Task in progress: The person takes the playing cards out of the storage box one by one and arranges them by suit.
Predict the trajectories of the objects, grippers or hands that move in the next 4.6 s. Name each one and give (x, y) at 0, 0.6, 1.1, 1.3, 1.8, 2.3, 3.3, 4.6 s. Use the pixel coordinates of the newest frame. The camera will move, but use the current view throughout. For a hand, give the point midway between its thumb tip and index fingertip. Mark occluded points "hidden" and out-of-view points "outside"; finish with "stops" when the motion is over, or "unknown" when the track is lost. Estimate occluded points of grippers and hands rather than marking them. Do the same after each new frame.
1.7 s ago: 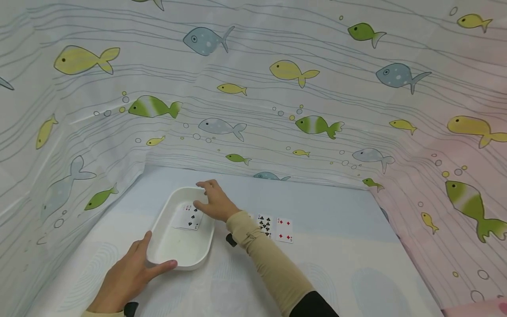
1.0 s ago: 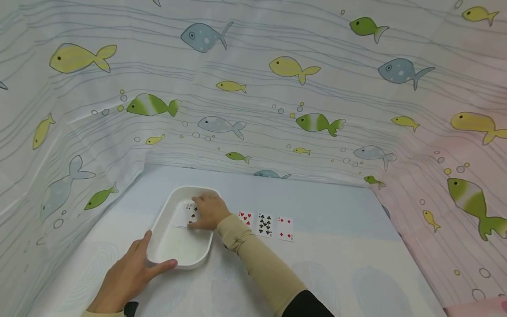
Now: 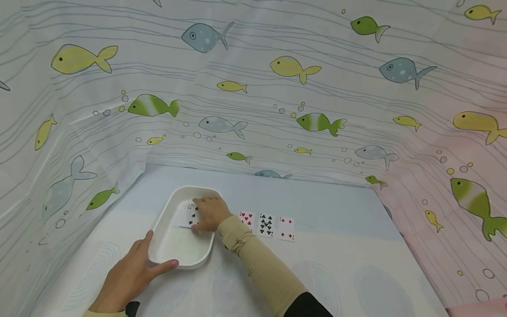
three of spades card: (191, 215) (188, 214) (189, 212) (189, 211) (194, 206) (214, 204) (255, 208) (298, 223)
right hand: (186, 214) (185, 213) (183, 211) (183, 209) (189, 206) (210, 204) (250, 208) (292, 223)

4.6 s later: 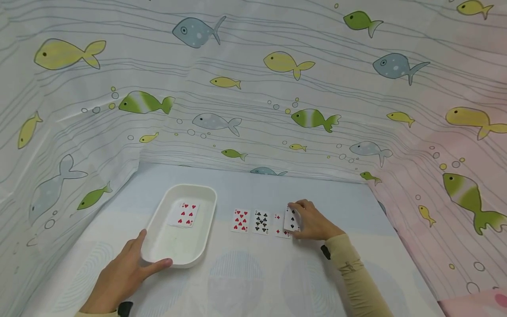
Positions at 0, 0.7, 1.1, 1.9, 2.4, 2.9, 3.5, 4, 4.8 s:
three of spades card: (292, 220) (299, 225) stops
right hand: (287, 220) (295, 228) (296, 228) (267, 207) (232, 208) (208, 199) (187, 193) (178, 206) (181, 214)

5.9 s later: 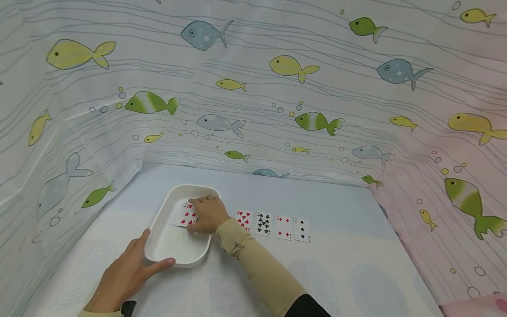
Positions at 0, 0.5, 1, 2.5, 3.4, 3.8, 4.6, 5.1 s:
six of hearts card: (189, 214) (188, 213) (186, 210) (232, 233) (238, 253) (237, 253) (238, 258) (238, 258)
right hand: (182, 214) (182, 213) (181, 210) (226, 233) (231, 253) (231, 253) (224, 229) (215, 211)

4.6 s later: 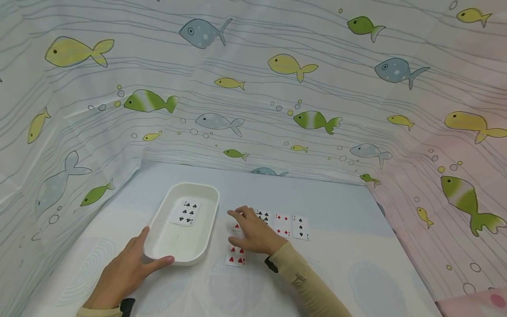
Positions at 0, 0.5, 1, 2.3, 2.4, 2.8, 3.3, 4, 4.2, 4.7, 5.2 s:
right hand: (223, 227) (214, 209) (207, 209) (181, 203) (180, 205) (182, 211) (182, 213) (181, 213) (181, 213) (179, 211) (179, 208)

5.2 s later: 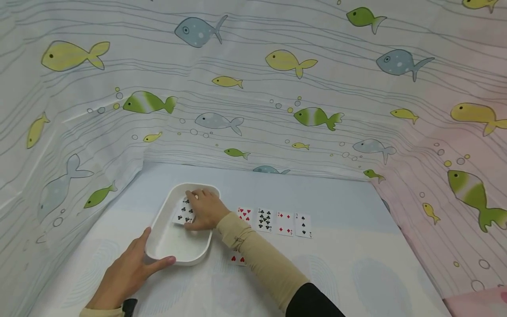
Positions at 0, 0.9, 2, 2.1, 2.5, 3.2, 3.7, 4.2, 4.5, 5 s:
six of clubs card: (185, 210) (185, 210) (234, 223) (237, 224) (248, 226) (263, 243) (263, 249) (261, 250) stops
right hand: (180, 209) (180, 208) (227, 222) (230, 224) (243, 226) (258, 242) (258, 249) (258, 249) (253, 243) (247, 219)

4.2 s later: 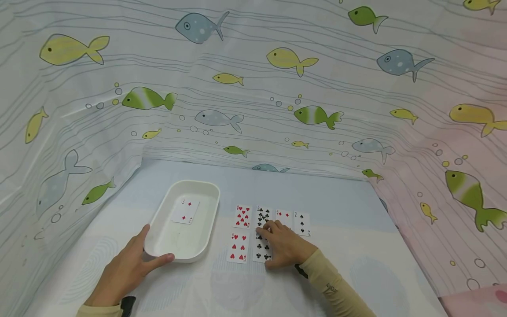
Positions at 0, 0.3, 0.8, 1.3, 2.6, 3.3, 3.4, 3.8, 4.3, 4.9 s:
right hand: (257, 247) (252, 241) (246, 217) (231, 211) (190, 201) (181, 199) (180, 200) (178, 204) (179, 211) (179, 210)

